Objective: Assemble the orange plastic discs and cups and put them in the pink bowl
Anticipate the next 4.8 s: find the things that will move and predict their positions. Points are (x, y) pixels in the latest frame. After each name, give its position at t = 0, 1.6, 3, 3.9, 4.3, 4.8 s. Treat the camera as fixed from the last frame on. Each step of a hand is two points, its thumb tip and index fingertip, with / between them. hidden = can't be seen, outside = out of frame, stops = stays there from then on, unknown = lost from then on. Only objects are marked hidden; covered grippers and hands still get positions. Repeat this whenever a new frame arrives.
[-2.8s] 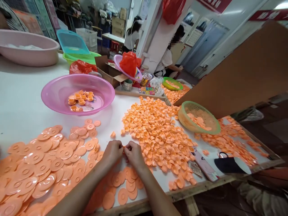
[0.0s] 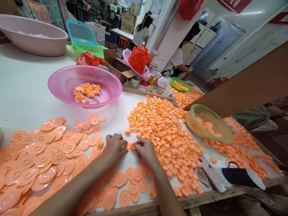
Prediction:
small orange plastic disc: hidden (122, 156) (130, 148) hidden hidden hidden
right hand: (135, 145)/(135, 146) (121, 160)/(121, 150) (133, 143)/(133, 145) (114, 147)/(108, 143) (134, 146)/(134, 147) (131, 149)/(130, 151)

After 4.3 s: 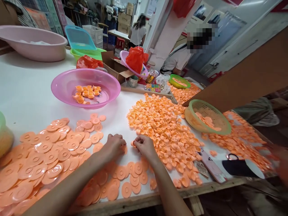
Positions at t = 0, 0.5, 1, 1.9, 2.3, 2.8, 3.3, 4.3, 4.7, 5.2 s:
orange plastic cup: hidden hidden hidden (137, 138) (128, 148) (126, 147) (125, 146) (88, 87) hidden hidden
small orange plastic disc: hidden hidden hidden (112, 155) (125, 150) (125, 150) hidden hidden hidden hidden
orange plastic cup: hidden hidden hidden hidden hidden hidden hidden (138, 131) (136, 142) (127, 145)
left hand: (122, 150)/(126, 147) (124, 148)/(124, 151) (125, 145)/(126, 149) (112, 147)/(114, 147) (123, 149)/(123, 149) (125, 145)/(126, 148) (123, 147)/(124, 148) (94, 91)/(91, 88) (120, 143)/(120, 146) (124, 146)/(126, 148)
right hand: (134, 142)/(134, 143) (132, 145)/(131, 147) (131, 146)/(130, 148) (141, 137)/(139, 138) (130, 146)/(131, 148) (129, 147)/(129, 150) (128, 147)/(127, 150) (141, 129)/(139, 131) (137, 140)/(137, 141) (131, 145)/(130, 148)

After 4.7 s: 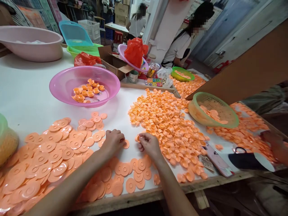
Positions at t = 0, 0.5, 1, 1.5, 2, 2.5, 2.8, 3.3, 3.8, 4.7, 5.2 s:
orange plastic cup: (138, 139) (129, 142) (129, 140) (91, 90) hidden hidden hidden hidden hidden hidden hidden
orange plastic cup: hidden hidden hidden (143, 134) (129, 146) (126, 142) (126, 139) (75, 73) hidden hidden hidden
small orange plastic disc: hidden hidden hidden (114, 150) (125, 145) (125, 144) (108, 119) (78, 75) hidden hidden hidden
orange plastic cup: hidden hidden hidden hidden hidden hidden hidden (137, 148) (133, 145) (127, 139) (88, 91)
small orange plastic disc: hidden hidden hidden hidden hidden hidden hidden hidden (123, 146) (126, 141) (88, 92)
left hand: (122, 140)/(122, 143) (126, 143)/(127, 144) (127, 142)/(126, 145) (101, 100)/(99, 95) (123, 146)/(123, 147) (124, 144)/(125, 146) (124, 143)/(123, 146) (75, 78)/(72, 76) (118, 147)/(121, 149) (125, 142)/(125, 144) unknown
right hand: (139, 136)/(138, 137) (132, 141)/(132, 144) (131, 141)/(129, 144) (146, 131)/(143, 131) (132, 144)/(131, 147) (130, 142)/(129, 145) (129, 141)/(127, 145) (139, 148)/(135, 139) (136, 142)/(135, 144) (130, 142)/(130, 144) (135, 121)/(132, 120)

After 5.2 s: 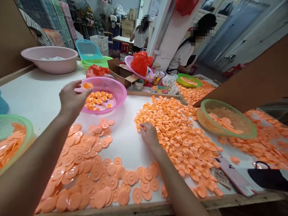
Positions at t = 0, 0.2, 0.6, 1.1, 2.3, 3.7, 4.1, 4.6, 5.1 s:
orange plastic cup: (100, 101) (82, 77) (82, 77) hidden hidden hidden hidden hidden hidden
small orange plastic disc: (100, 102) (83, 77) (83, 77) hidden hidden hidden hidden hidden hidden
orange plastic cup: (141, 128) (140, 127) (143, 138) (132, 144) hidden hidden hidden hidden hidden
small orange plastic disc: hidden (108, 130) (131, 145) (130, 146) hidden hidden hidden hidden hidden
orange plastic cup: hidden hidden hidden hidden (147, 136) (130, 156) (129, 156) (101, 107) hidden
small orange plastic disc: hidden hidden hidden hidden (128, 153) (127, 157) (128, 158) (101, 108) hidden
right hand: (142, 128)/(139, 127) (142, 128)/(139, 127) (145, 137)/(144, 138) (135, 144)/(133, 145) (145, 138)/(144, 136) (135, 157)/(134, 159) (133, 157)/(132, 160) (145, 136)/(143, 133) (146, 142)/(143, 142)

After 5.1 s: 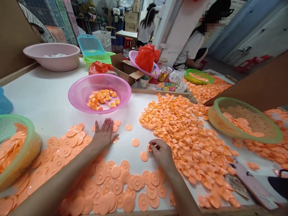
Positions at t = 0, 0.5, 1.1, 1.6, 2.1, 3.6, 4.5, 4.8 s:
orange plastic cup: (150, 147) (146, 146) (139, 151) (137, 151) (128, 122) hidden hidden hidden
small orange plastic disc: hidden hidden (136, 154) (136, 153) (128, 124) hidden hidden hidden
orange plastic cup: hidden hidden hidden hidden (161, 145) (124, 136) hidden hidden
left hand: (117, 134)/(115, 122) (131, 151)/(130, 137) (134, 151)/(134, 154) (134, 152)/(134, 156) (125, 124)/(124, 125) (125, 137)/(123, 141) (120, 147)/(122, 144) (126, 148)/(125, 149)
right hand: (152, 145)/(149, 144) (146, 145)/(143, 144) (142, 150)/(141, 152) (142, 150)/(139, 152) (158, 148)/(158, 146) (130, 135)/(127, 136) (133, 145)/(132, 147) (132, 145)/(130, 148)

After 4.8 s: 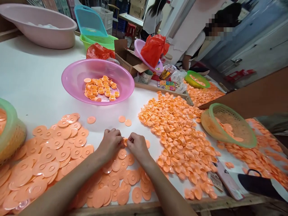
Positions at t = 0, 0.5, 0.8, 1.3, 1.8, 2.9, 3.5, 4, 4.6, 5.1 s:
orange plastic cup: hidden hidden hidden (159, 160) (140, 149) (137, 145) hidden hidden hidden hidden
small orange plastic disc: hidden hidden hidden (130, 160) (136, 149) (137, 149) hidden hidden hidden hidden
orange plastic cup: hidden hidden hidden hidden hidden hidden (161, 155) (136, 163) (130, 157) (129, 157)
small orange plastic disc: hidden hidden hidden hidden hidden hidden (122, 150) (132, 162) (130, 160) hidden
left hand: (123, 143)/(122, 144) (123, 138)/(121, 143) (123, 138)/(122, 142) (127, 154)/(131, 153) (133, 150)/(136, 147) (134, 145)/(133, 149) (120, 151)/(123, 148) (127, 160)/(130, 160) (126, 155)/(128, 161) (127, 157)/(125, 163)
right hand: (129, 141)/(128, 143) (128, 140)/(127, 143) (133, 141)/(130, 144) (163, 158)/(158, 156) (144, 148)/(143, 148) (144, 147)/(138, 146) (165, 153)/(161, 153) (138, 159)/(138, 162) (134, 158)/(133, 163) (132, 158)/(129, 161)

